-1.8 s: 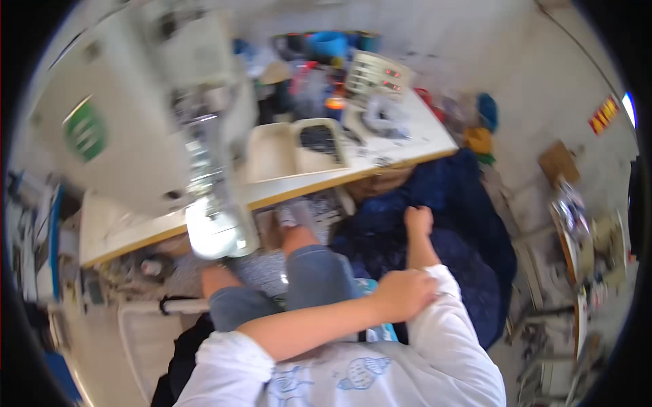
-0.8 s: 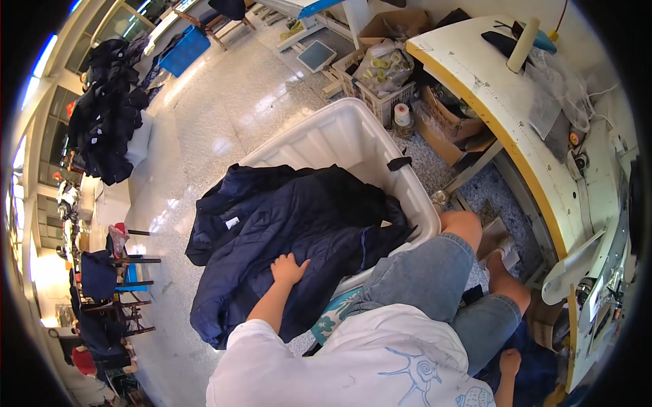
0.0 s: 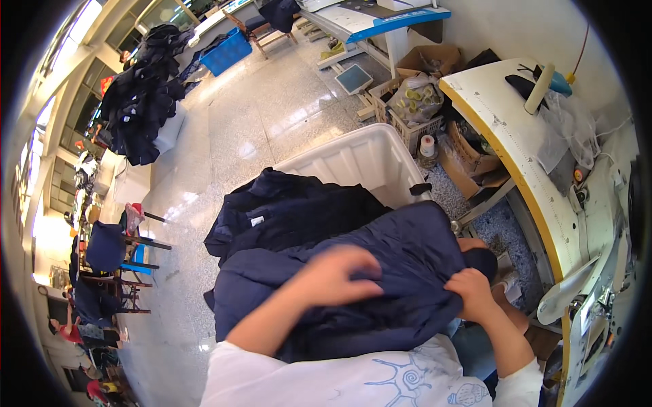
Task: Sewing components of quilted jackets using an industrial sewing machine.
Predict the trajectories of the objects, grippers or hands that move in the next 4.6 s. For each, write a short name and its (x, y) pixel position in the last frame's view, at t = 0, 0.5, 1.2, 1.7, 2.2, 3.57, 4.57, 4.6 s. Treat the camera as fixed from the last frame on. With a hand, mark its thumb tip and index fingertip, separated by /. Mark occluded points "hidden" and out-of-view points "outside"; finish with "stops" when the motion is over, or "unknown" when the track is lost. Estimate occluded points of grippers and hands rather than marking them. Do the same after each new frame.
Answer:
navy quilted jacket: (357, 280) (354, 273) (426, 219) (459, 232) (520, 290) (533, 377) (539, 360) (540, 360)
left hand: (375, 295)/(370, 274) (270, 185)/(276, 169) (342, 356)/(367, 356) (405, 274)/(415, 226) (421, 283)/(424, 248) (517, 367)/(514, 357) (532, 355)/(517, 353) (532, 356)/(517, 355)
right hand: (448, 305)/(447, 291) (442, 326)/(443, 306) (440, 211)/(445, 198) (461, 209)/(458, 221) (498, 265)/(483, 243) (512, 385)/(515, 387) (525, 364)/(523, 371) (524, 365)/(523, 372)

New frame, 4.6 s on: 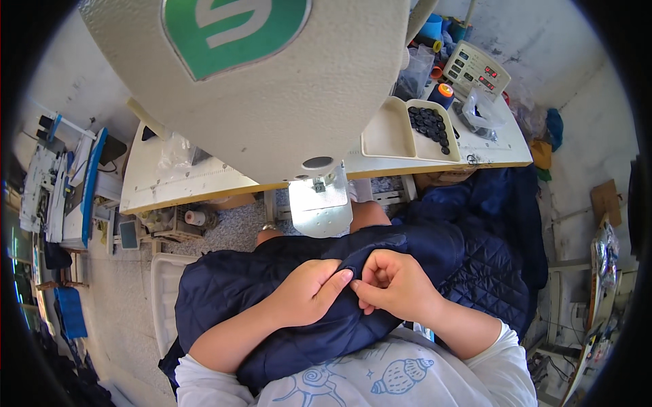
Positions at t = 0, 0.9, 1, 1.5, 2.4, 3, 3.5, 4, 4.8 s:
navy quilted jacket: (306, 310) (321, 310) (320, 316) (298, 322) (288, 280) (299, 271) (305, 271) (296, 284) (287, 298)
left hand: (348, 273)/(339, 287) (329, 280)/(322, 266) (333, 307)/(325, 289) (306, 301)/(296, 288) (296, 228)/(288, 230) (295, 212)/(295, 202) (298, 230)/(292, 234) (301, 250)/(298, 252) (303, 266)/(301, 266)
right hand: (354, 287)/(367, 287) (370, 286)/(377, 278) (374, 294)/(379, 285) (372, 299)/(370, 288) (358, 193)/(366, 203) (368, 204)/(365, 206) (425, 171)/(444, 143) (420, 173)/(418, 162) (329, 204)/(332, 194)

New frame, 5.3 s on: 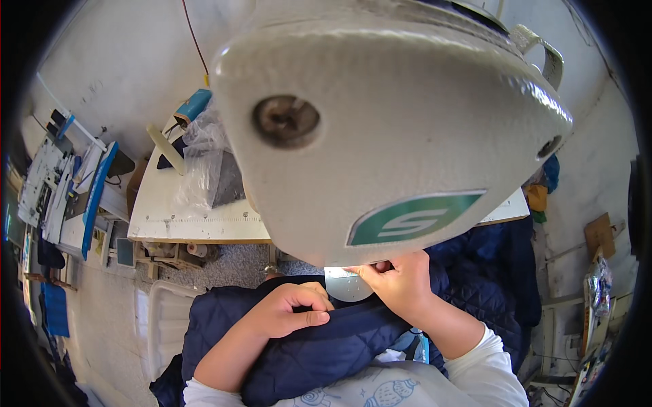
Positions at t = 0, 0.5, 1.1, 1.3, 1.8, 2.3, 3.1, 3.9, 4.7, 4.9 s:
navy quilted jacket: (316, 346) (314, 350) (309, 360) (316, 357) (314, 322) (310, 322) (310, 324) (308, 326) (305, 320) (311, 320)
left hand: (326, 320)/(325, 319) (328, 320)/(326, 319) (333, 338)/(330, 334) (330, 338)/(328, 332) (317, 269)/(316, 259) (287, 247)/(301, 230) (306, 255)/(317, 245) (311, 249)/(317, 235) (319, 257)/(318, 233) (319, 260)/(319, 236)
right hand: (353, 266)/(368, 259) (352, 265)/(361, 255) (378, 302)/(388, 291) (388, 315)/(388, 307) (383, 256)/(384, 260) (383, 249)/(383, 253) (382, 249)/(369, 246) (378, 249)/(366, 245) (384, 248)/(368, 241) (384, 249)/(368, 241)

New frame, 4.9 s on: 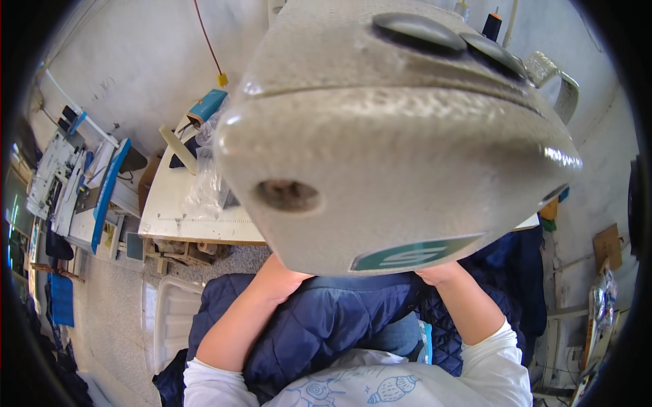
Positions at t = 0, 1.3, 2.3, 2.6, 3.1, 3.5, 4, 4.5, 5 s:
navy quilted jacket: (316, 324) (307, 336) (306, 327) (304, 325) (299, 327) (253, 347) (280, 365) (304, 355) (319, 352)
left hand: (327, 265)/(327, 241) (374, 343)/(368, 341) (373, 338)/(366, 337) (372, 337)/(365, 336) (373, 334)/(367, 333) (422, 332)/(414, 319) (237, 345)/(209, 312) (346, 395)/(362, 371) (254, 361)/(261, 341)
right hand: (391, 258)/(376, 249) (389, 274)/(391, 266) (359, 270)/(372, 261) (361, 271)/(371, 263) (360, 273)/(371, 262) (262, 361)/(241, 323) (390, 371)/(389, 363) (337, 370)/(324, 351) (371, 321)/(368, 310)

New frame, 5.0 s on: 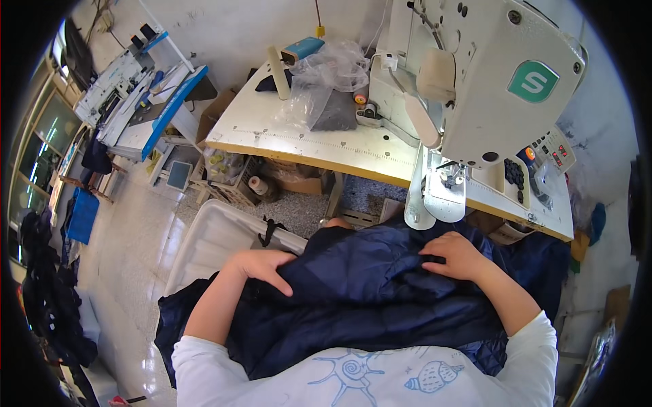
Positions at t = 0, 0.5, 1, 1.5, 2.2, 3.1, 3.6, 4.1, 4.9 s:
navy quilted jacket: (367, 290) (391, 276) (437, 281) (441, 280) (444, 266) (436, 269) (428, 273) (429, 284) (441, 253)
left hand: (296, 285)/(306, 270) (342, 239)/(352, 221) (376, 275)/(384, 244) (393, 272)/(402, 252) (382, 267)/(398, 243) (381, 271)/(399, 251) (376, 250)/(368, 226) (396, 264)/(394, 249) (407, 195)/(406, 198)
right hand: (426, 268)/(425, 257) (385, 278)/(398, 257) (493, 267)/(470, 252) (451, 262)/(470, 240) (427, 273)/(430, 280) (418, 287)/(426, 274) (434, 281)/(443, 275) (443, 277)/(445, 272) (459, 201)/(459, 206)

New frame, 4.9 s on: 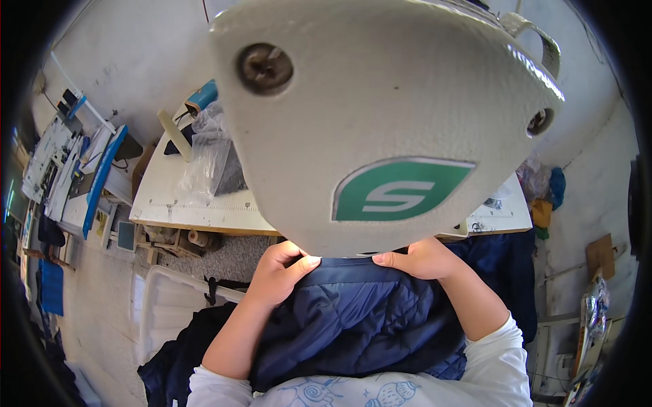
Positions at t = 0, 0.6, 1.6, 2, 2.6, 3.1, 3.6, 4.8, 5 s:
navy quilted jacket: (362, 315) (360, 316) (358, 320) (362, 318) (361, 320) (358, 317) (357, 315) (365, 307) (404, 323)
left hand: (315, 260)/(316, 261) (309, 256)/(310, 238) (311, 259)/(308, 234) (311, 256)/(309, 231) (310, 259)/(308, 236) (312, 257)/(321, 242) (317, 255)/(324, 237) (288, 342)/(276, 316) (318, 338)/(316, 323)
right hand: (373, 258)/(376, 259) (376, 253)/(367, 248) (374, 249)/(362, 227) (378, 251)/(365, 240) (375, 251)/(362, 240) (379, 245)/(362, 217) (372, 250)/(360, 223) (415, 294)/(423, 280) (458, 323)/(459, 314)

